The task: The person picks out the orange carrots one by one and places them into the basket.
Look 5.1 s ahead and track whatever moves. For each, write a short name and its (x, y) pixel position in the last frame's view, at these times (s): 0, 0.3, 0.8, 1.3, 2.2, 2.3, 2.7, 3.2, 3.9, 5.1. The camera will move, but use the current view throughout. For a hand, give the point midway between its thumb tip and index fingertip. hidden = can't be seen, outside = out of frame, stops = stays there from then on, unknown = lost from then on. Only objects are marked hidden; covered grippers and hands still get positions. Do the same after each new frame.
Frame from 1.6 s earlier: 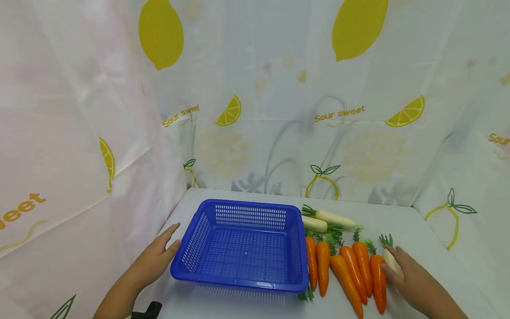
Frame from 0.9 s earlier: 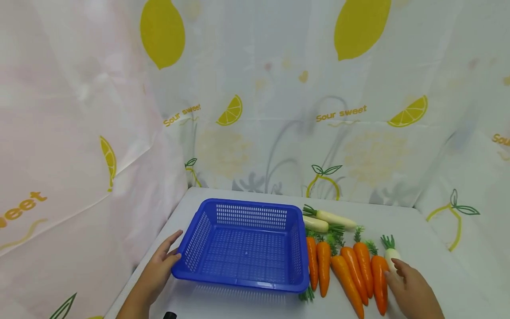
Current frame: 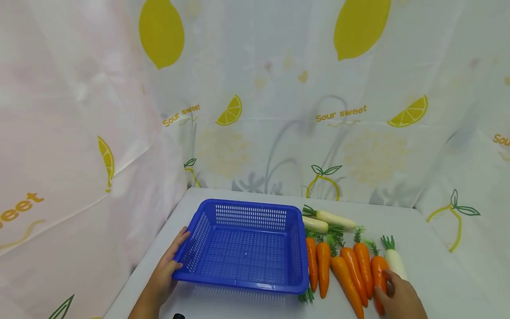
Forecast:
orange carrot: (380, 281) (380, 280) (381, 279) (379, 280) (383, 274) (382, 272) (367, 264) (344, 254) (317, 240) (274, 227)
right hand: (375, 286) (373, 287) (374, 287) (375, 287) (380, 279) (381, 277) (368, 267) (344, 253) (318, 239) (273, 225)

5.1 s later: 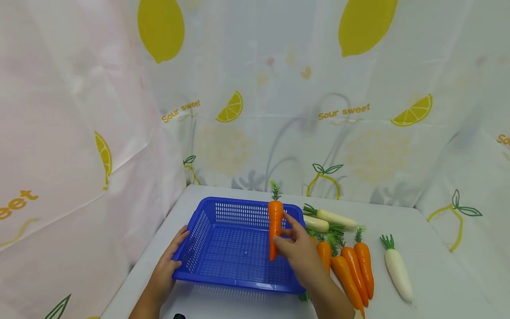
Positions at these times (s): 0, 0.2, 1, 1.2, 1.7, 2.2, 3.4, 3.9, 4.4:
orange carrot: (275, 227) (268, 224) (240, 219) (231, 219) (212, 221) (204, 230) (221, 252) stops
right hand: (274, 224) (267, 221) (237, 214) (229, 214) (209, 218) (202, 225) (198, 236) (198, 239) (220, 245)

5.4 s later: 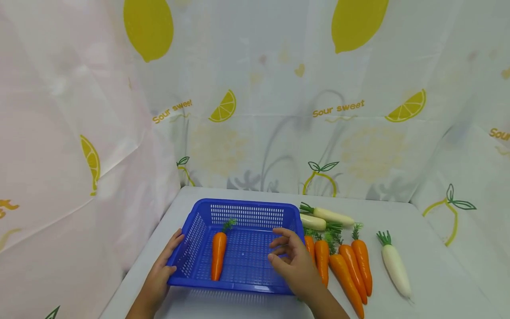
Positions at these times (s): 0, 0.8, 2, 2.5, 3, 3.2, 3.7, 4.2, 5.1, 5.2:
right hand: (266, 244) (301, 237) (341, 254) (353, 263) (355, 266) (357, 266) (359, 268) (363, 268) (368, 264) (368, 264)

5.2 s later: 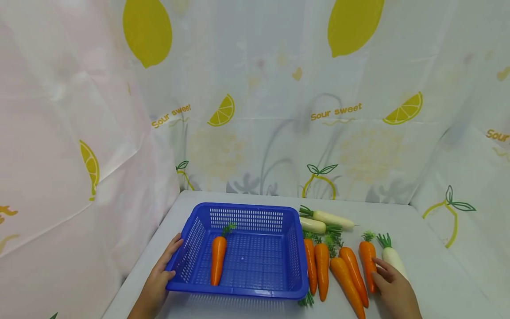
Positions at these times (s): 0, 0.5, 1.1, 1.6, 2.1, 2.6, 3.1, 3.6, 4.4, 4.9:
orange carrot: (369, 264) (369, 261) (365, 254) (350, 252) (339, 250) (327, 246) (317, 240) (300, 237) (280, 236) (267, 233)
right hand: (369, 266) (369, 263) (366, 257) (351, 254) (339, 252) (329, 249) (318, 242) (300, 240) (280, 237) (266, 235)

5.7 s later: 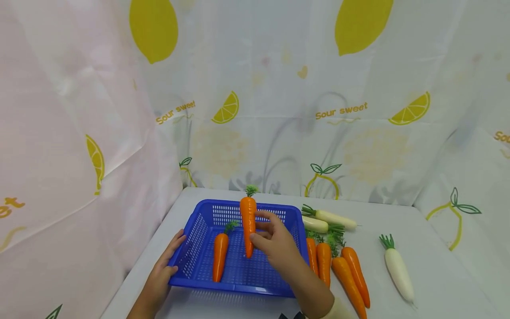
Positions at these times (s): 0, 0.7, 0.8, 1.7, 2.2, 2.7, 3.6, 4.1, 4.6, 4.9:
orange carrot: (249, 225) (226, 226) (223, 226) (198, 241) (207, 254) stops
right hand: (247, 222) (223, 224) (220, 223) (192, 236) (195, 240) (196, 240) (219, 247) (243, 245) (270, 239) (285, 239)

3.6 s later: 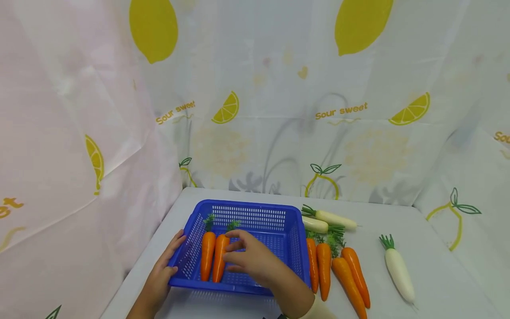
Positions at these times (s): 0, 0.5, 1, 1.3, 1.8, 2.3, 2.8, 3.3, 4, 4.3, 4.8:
right hand: (219, 248) (243, 245) (270, 240) (285, 240) (309, 243) (331, 253) (345, 259) (344, 264) (347, 268) stops

